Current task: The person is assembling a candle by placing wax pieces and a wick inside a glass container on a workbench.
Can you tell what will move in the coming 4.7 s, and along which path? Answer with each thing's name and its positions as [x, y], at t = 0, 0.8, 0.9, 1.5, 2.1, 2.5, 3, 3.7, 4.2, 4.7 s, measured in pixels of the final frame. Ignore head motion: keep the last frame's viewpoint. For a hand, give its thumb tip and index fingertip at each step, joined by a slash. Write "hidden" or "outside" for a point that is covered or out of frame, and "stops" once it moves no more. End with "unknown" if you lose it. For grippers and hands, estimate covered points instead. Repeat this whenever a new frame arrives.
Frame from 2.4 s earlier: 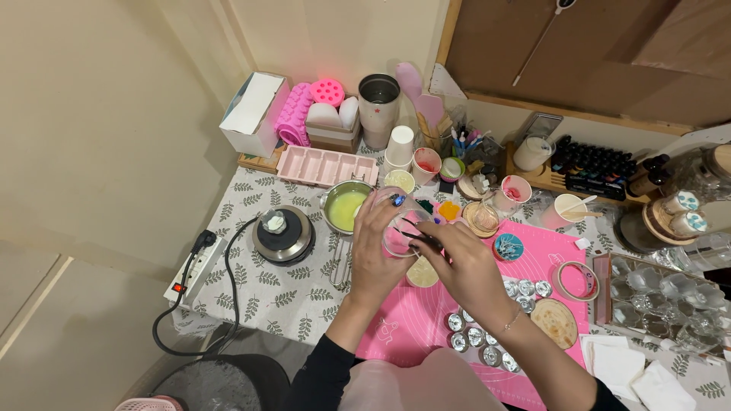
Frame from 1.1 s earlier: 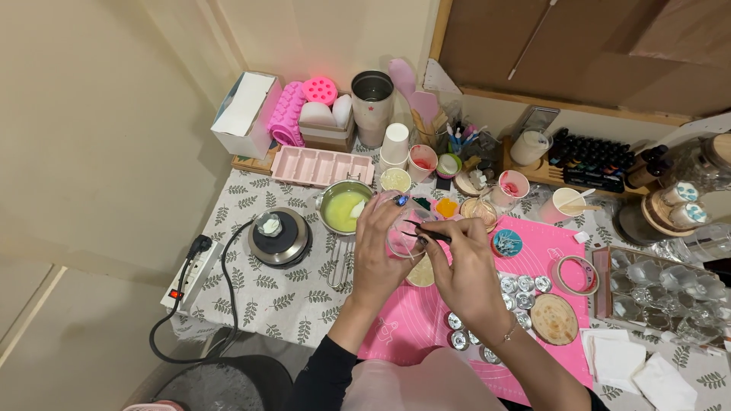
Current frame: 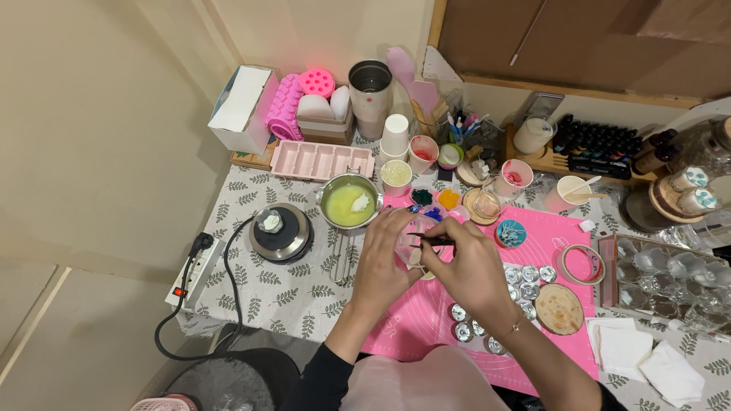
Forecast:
clear glass container: [416, 241] [419, 240] [420, 240] [410, 245] [423, 260] [425, 259] [424, 260] [400, 266] stops
black tweezers: [433, 240] [438, 246] [442, 245] [510, 231] [460, 268] [464, 256] [462, 252] [525, 246] [563, 317] [561, 308]
left hand: [424, 268]/[411, 215] [428, 261]/[415, 213] [430, 261]/[415, 213] [426, 267]/[403, 214] [436, 290]/[423, 230] [442, 290]/[423, 227] [440, 290]/[420, 228] [416, 289]/[394, 238] stops
right hand: [426, 247]/[431, 233] [439, 253]/[438, 237] [439, 253]/[437, 237] [495, 242]/[490, 222] [452, 288]/[445, 267] [455, 271]/[451, 257] [455, 262]/[450, 252] [522, 255]/[527, 245] [562, 326]/[568, 327] [433, 280]/[432, 260]

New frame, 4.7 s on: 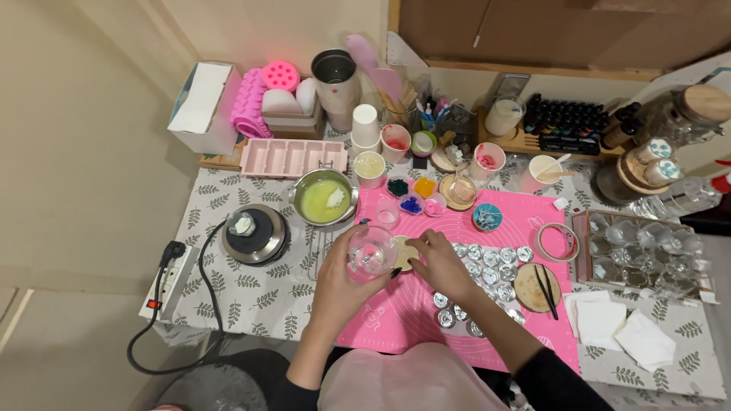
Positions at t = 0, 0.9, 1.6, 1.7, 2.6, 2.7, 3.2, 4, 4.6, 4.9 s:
clear glass container: [371, 253] [372, 252] [364, 240] [367, 239] [386, 250] [387, 251] [392, 261] [398, 265] stops
left hand: [390, 275]/[363, 226] [388, 277]/[362, 226] [383, 262]/[355, 215] [384, 261]/[357, 213] [404, 277]/[384, 218] [404, 279]/[385, 220] [406, 287]/[387, 227] [413, 291]/[389, 227] [414, 291]/[387, 223] [416, 292]/[386, 220]
right hand: [414, 264]/[411, 245] [416, 256]/[415, 242] [428, 232]/[419, 224] [434, 222]/[422, 211] [396, 256]/[393, 245] [396, 255]/[397, 249] [406, 261]/[400, 257] [419, 266]/[408, 259] [426, 269]/[404, 266] [425, 266]/[406, 262]

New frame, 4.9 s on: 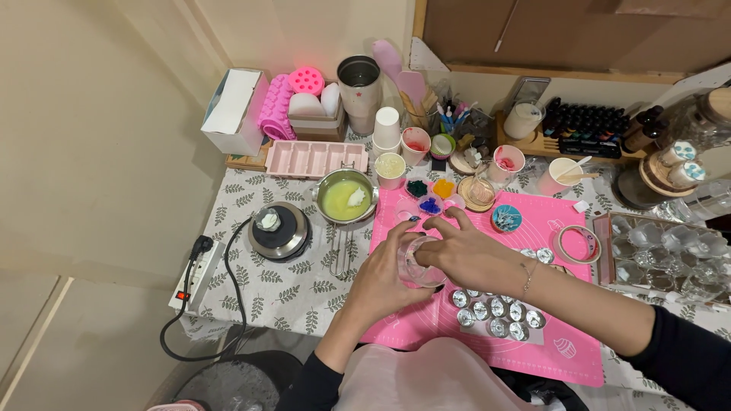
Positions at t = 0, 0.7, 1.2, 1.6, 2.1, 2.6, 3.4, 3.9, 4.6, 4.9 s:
clear glass container: [419, 261] [410, 259] [386, 265] [387, 264] [388, 260] [393, 255] stops
left hand: [436, 291]/[408, 220] [426, 291]/[393, 220] [404, 287]/[377, 240] [404, 288]/[377, 239] [403, 283]/[376, 235] [408, 276]/[379, 229] [415, 280]/[390, 231] [412, 275]/[384, 227] stops
right hand: [444, 267]/[426, 261] [448, 245]/[435, 232] [433, 261]/[433, 247] [432, 263]/[438, 253] [432, 256]/[437, 247] [413, 266]/[406, 250] [403, 270]/[398, 259] [411, 263]/[393, 238] [407, 269]/[392, 247] [412, 269]/[392, 241]

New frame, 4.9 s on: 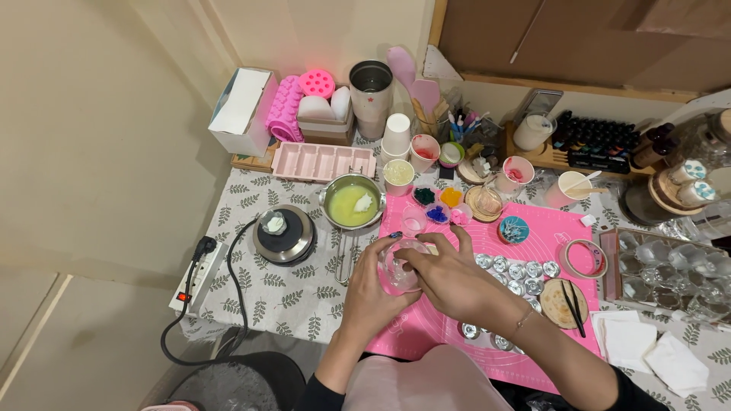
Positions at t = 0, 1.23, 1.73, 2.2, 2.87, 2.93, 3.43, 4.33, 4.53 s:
right hand: [422, 279]/[402, 251] [432, 268]/[436, 260] [423, 264]/[434, 262] [423, 260]/[435, 258] [439, 263]/[438, 257] [442, 259]/[441, 254] [450, 255]/[444, 254] [437, 274]/[433, 265] [443, 266]/[440, 259]

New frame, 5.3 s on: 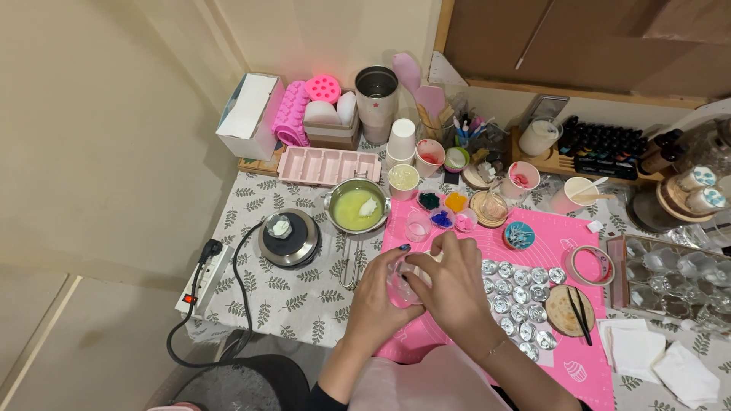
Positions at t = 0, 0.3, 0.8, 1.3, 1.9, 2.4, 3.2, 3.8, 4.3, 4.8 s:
left hand: [425, 302]/[401, 251] [426, 306]/[404, 255] [428, 308]/[401, 257] [429, 302]/[400, 254] [434, 312]/[415, 259] [425, 309]/[405, 257] [433, 314]/[415, 261] [427, 316]/[413, 263] stops
right hand: [410, 276]/[410, 258] [403, 275]/[407, 263] [418, 283]/[401, 269] [432, 277]/[410, 265] [432, 289]/[417, 266] [430, 286]/[427, 276] [424, 297]/[424, 285] [414, 296]/[415, 284] [415, 298]/[414, 290] [414, 302]/[412, 295]

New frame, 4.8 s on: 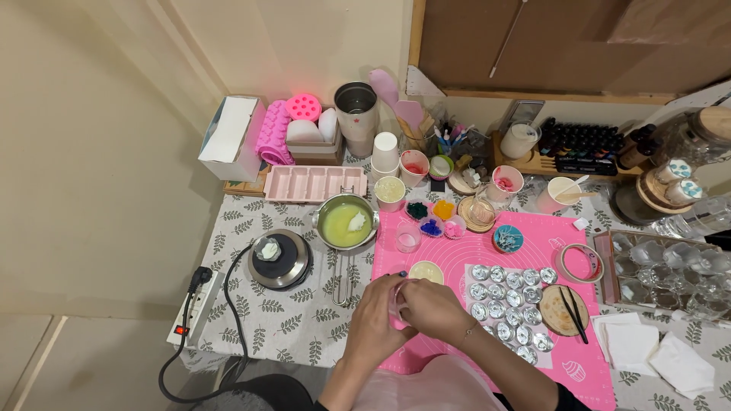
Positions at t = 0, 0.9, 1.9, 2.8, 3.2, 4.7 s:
left hand: [417, 327]/[399, 279] [417, 326]/[402, 274] [421, 336]/[410, 286] [420, 312]/[391, 267] [420, 314]/[390, 267] [417, 313]/[381, 270]
right hand: [407, 312]/[404, 306] [410, 309]/[410, 306] [414, 316]/[417, 309] [459, 267]/[447, 260] [429, 295]/[427, 282] [431, 285]/[431, 276]

